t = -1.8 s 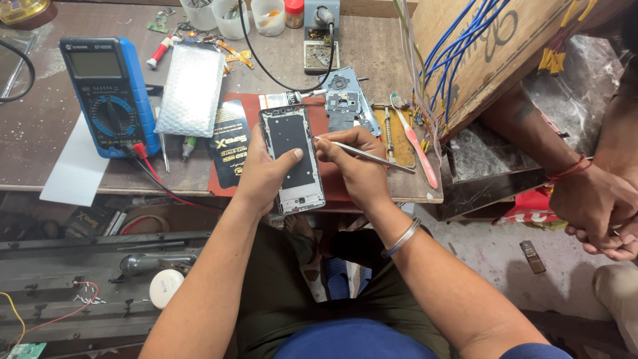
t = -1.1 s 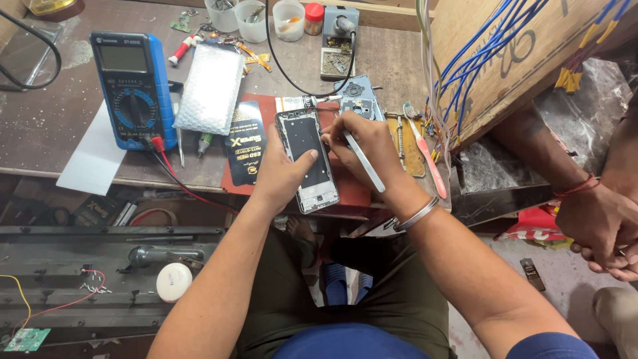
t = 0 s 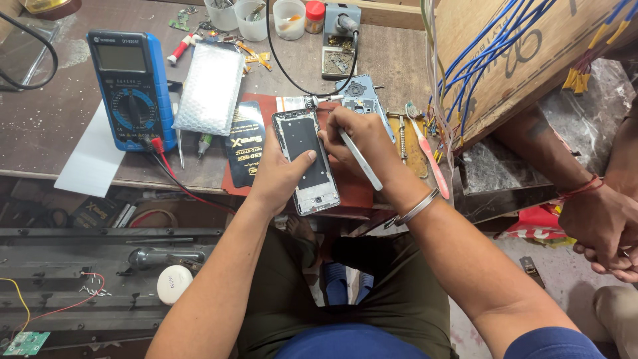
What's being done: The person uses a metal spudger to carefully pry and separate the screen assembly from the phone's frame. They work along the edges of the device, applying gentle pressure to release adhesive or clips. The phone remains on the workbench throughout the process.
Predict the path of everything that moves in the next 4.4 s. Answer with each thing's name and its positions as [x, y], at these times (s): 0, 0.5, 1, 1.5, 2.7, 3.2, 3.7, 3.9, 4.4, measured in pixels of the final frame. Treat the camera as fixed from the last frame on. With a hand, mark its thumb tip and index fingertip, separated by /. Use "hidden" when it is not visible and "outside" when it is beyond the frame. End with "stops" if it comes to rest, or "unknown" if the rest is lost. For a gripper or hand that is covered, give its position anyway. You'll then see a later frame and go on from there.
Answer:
metal tweezers (pry tool): [359, 157] [357, 162] [364, 157] [362, 159] [341, 162] [387, 122] [425, 259] [427, 233] [426, 219]
left hand: [314, 153]/[300, 127] [314, 154]/[300, 128] [313, 152]/[301, 129] [311, 155]/[300, 130] [318, 152]/[302, 134] [314, 150]/[302, 125] [305, 150]/[298, 121] [303, 149]/[297, 121] [301, 146]/[297, 120]
right hand: [320, 135]/[335, 133] [321, 138]/[337, 138] [323, 136]/[340, 137] [321, 132]/[341, 136] [322, 148]/[330, 130] [343, 129]/[359, 113] [381, 249]/[402, 230] [403, 206]/[380, 208] [419, 188]/[381, 205]

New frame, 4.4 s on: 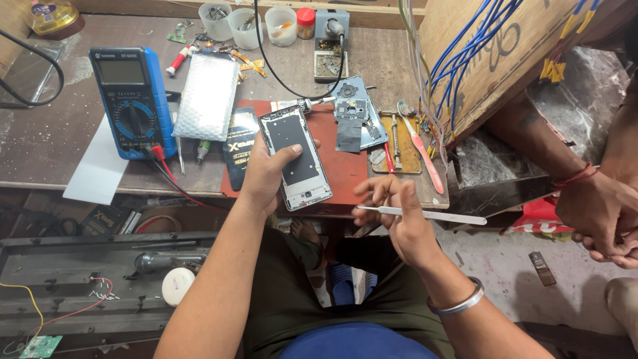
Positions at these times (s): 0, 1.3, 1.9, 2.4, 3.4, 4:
metal tweezers (pry tool): [423, 214] [389, 208] [387, 227] [396, 248] [424, 238] [385, 179]
right hand: [414, 184]/[378, 203] [356, 190]/[363, 185] [360, 198]/[359, 191] [374, 211]/[364, 197] [385, 208]/[368, 218] [337, 166]/[338, 160]

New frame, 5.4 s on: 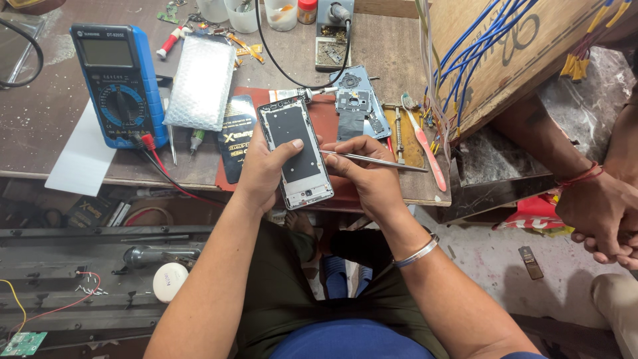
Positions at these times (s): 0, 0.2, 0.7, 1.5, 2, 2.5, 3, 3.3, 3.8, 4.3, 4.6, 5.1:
metal tweezers (pry tool): [374, 161] [373, 158] [391, 159] [411, 254] [401, 191] [365, 153] [363, 150] [361, 152] [361, 149] [365, 143] [370, 148] [382, 174]
right hand: [334, 159]/[339, 151] [334, 157]/[337, 148] [352, 154]/[358, 150] [369, 239]/[360, 234] [366, 172]/[372, 164] [331, 138]/[340, 133] [326, 139]/[337, 137] [324, 139]/[334, 141] [324, 135]/[332, 136] [328, 131]/[338, 130] [333, 135]/[344, 131] [343, 160]/[355, 159]

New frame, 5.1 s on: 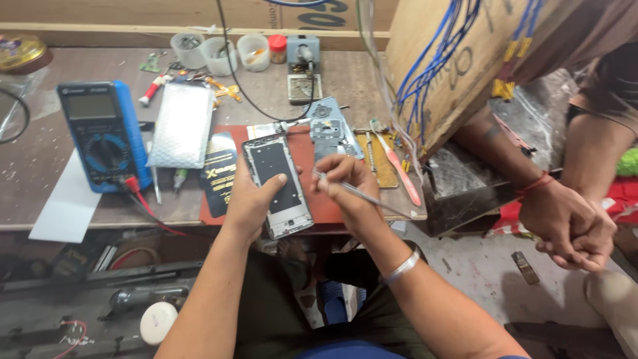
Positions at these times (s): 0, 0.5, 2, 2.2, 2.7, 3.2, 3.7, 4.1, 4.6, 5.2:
opened smartphone frame: [277, 186] [279, 186] [281, 182] [281, 182] [281, 182] [255, 155] [266, 192] [272, 199] [273, 198] [269, 194]
metal tweezers (pry tool): [361, 194] [397, 278] [342, 173] [345, 175] [345, 171] [363, 165] [376, 173] [381, 177] [385, 177] [407, 231]
left hand: [284, 177]/[272, 147] [286, 177]/[273, 147] [284, 168]/[274, 146] [283, 170]/[274, 148] [284, 169]/[275, 147] [258, 148]/[251, 129] [277, 195]/[282, 171] [283, 203]/[284, 177] [284, 203]/[278, 170] [315, 254]/[309, 232]
right hand: [323, 185]/[334, 183] [361, 270]/[357, 269] [309, 168]/[309, 159] [308, 168]/[309, 162] [310, 163]/[310, 158] [334, 142]/[339, 139] [344, 145]/[348, 143] [353, 152]/[355, 150] [356, 153]/[358, 150] [370, 210]/[369, 199]

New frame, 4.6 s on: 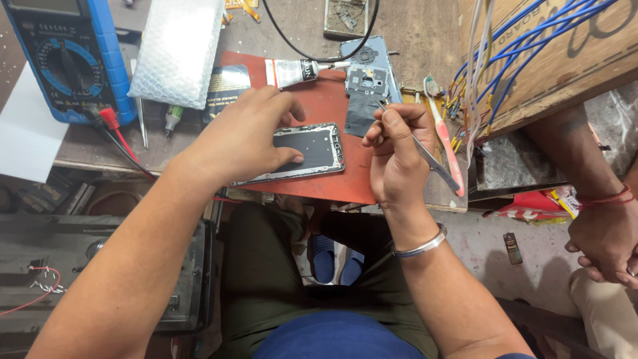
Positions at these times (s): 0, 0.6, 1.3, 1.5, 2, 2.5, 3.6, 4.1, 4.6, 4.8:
metal tweezers (pry tool): [423, 151] [441, 224] [385, 209] [409, 202] [371, 134] [372, 138] [346, 122] [360, 115] [354, 102] [353, 109]
left hand: [296, 161]/[295, 120] [328, 230]/[325, 204] [297, 208]/[285, 188] [256, 186]/[217, 131] [279, 199]/[269, 162] [284, 191]/[271, 162] [279, 183]/[270, 156] stops
right hand: [393, 115]/[396, 111] [401, 190]/[402, 177] [367, 198]/[362, 172] [364, 186]/[369, 177] [332, 142]/[322, 135] [330, 150]/[331, 143] [315, 135]/[316, 132] [318, 134]/[322, 131] [310, 128]/[318, 124] [309, 134]/[313, 130]

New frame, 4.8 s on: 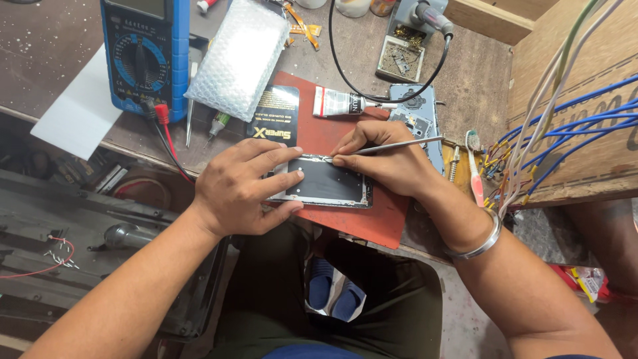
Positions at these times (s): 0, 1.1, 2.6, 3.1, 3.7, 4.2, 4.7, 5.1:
metal tweezers (pry tool): [389, 147] [370, 146] [373, 125] [396, 134] [402, 142] [382, 139] [376, 143] [377, 138]
left hand: [301, 203]/[298, 176] [304, 203]/[301, 176] [313, 150]/[308, 147] [302, 131]/[300, 129] [317, 229]/[318, 216] [299, 201]/[285, 141] stops
right hand: [340, 161]/[345, 159] [335, 159]/[342, 156] [329, 143]/[333, 139] [342, 141]/[346, 129] [356, 144]/[351, 133] [328, 151]/[329, 146] stops

